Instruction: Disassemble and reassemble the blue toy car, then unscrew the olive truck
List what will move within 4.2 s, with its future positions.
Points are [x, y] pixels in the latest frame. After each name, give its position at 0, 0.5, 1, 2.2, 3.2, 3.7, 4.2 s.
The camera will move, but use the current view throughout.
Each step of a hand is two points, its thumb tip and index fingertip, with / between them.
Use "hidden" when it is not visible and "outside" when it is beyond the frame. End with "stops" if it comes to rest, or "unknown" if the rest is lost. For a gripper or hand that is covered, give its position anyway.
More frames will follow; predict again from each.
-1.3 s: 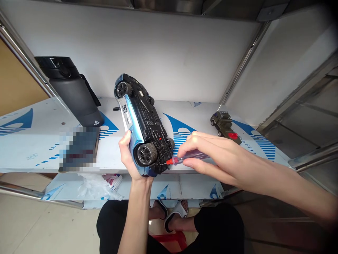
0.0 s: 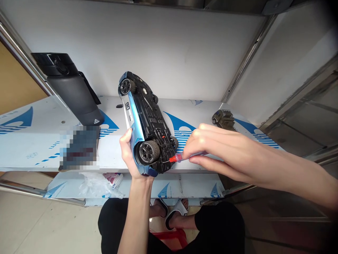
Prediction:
blue toy car: [146, 123] [144, 123] [144, 124] [146, 119] [132, 109] [127, 116] [127, 112]
screwdriver with clear purple handle and red collar: [181, 157] [188, 149] [178, 157] [179, 166] [186, 170] [205, 167] [194, 162]
left hand: [128, 127]/[145, 126] [127, 128]/[142, 126] [125, 129]/[137, 128] [133, 134]/[147, 127] [153, 139]/[146, 134] [143, 138]/[137, 130] [151, 138]/[141, 127]
right hand: [196, 164]/[184, 164] [189, 149]/[188, 151] [199, 162]/[180, 161] [207, 179]/[190, 181] [203, 186]/[209, 189] [213, 178]/[209, 171] [202, 171]/[195, 165]

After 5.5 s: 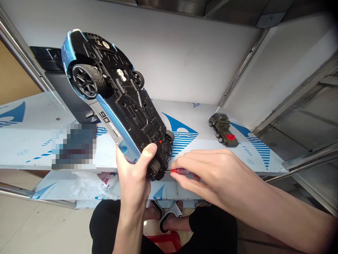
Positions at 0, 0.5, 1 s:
screwdriver with clear purple handle and red collar: [183, 171] [174, 173] [203, 175]
right hand: [177, 172]/[183, 180] [186, 177]/[191, 192] [201, 176]/[198, 181]

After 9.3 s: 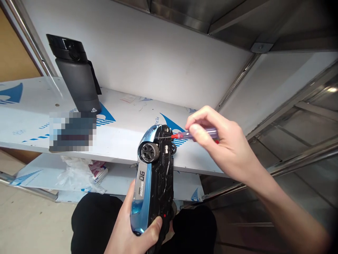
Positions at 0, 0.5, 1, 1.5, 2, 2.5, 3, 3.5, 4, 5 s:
blue toy car: [154, 185] [150, 173] [148, 179] [148, 179] [148, 180] [147, 182] stops
screwdriver with clear purple handle and red collar: [187, 135] [179, 118] [178, 128] [176, 125] [177, 125] [174, 128] [173, 129] [172, 128] [170, 126] [167, 126]
left hand: [161, 206]/[148, 182] [155, 186]/[147, 170] [151, 195]/[140, 174] [151, 195]/[134, 176] [151, 195]/[138, 172] [149, 193]/[135, 175] unknown
right hand: [190, 130]/[188, 134] [178, 118]/[177, 115] [181, 124]/[175, 122] [178, 124]/[178, 124] [177, 129]/[180, 122] [177, 126]/[178, 123] [177, 119]/[177, 125] [174, 129]/[171, 122] [173, 127]/[170, 123] [170, 118]/[171, 126]

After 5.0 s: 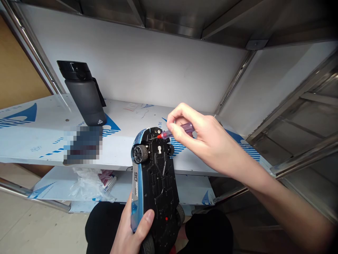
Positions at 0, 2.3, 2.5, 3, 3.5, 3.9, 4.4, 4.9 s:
blue toy car: [155, 189] [172, 148] [183, 139] [187, 140] [184, 142] [180, 147] [180, 160] [171, 166]
screwdriver with clear purple handle and red collar: [170, 133] [191, 143] stops
left hand: [149, 197]/[142, 185] [177, 159]/[154, 134] [189, 151]/[166, 113] [193, 143]/[177, 114] [188, 140]/[174, 116] [181, 144]/[165, 119] unknown
right hand: [171, 127]/[173, 134] [182, 171]/[188, 126] [192, 145]/[189, 118] [195, 150]/[197, 124] [194, 152]/[193, 126] [194, 158]/[193, 129] [189, 165]/[188, 132] [184, 173]/[179, 140]

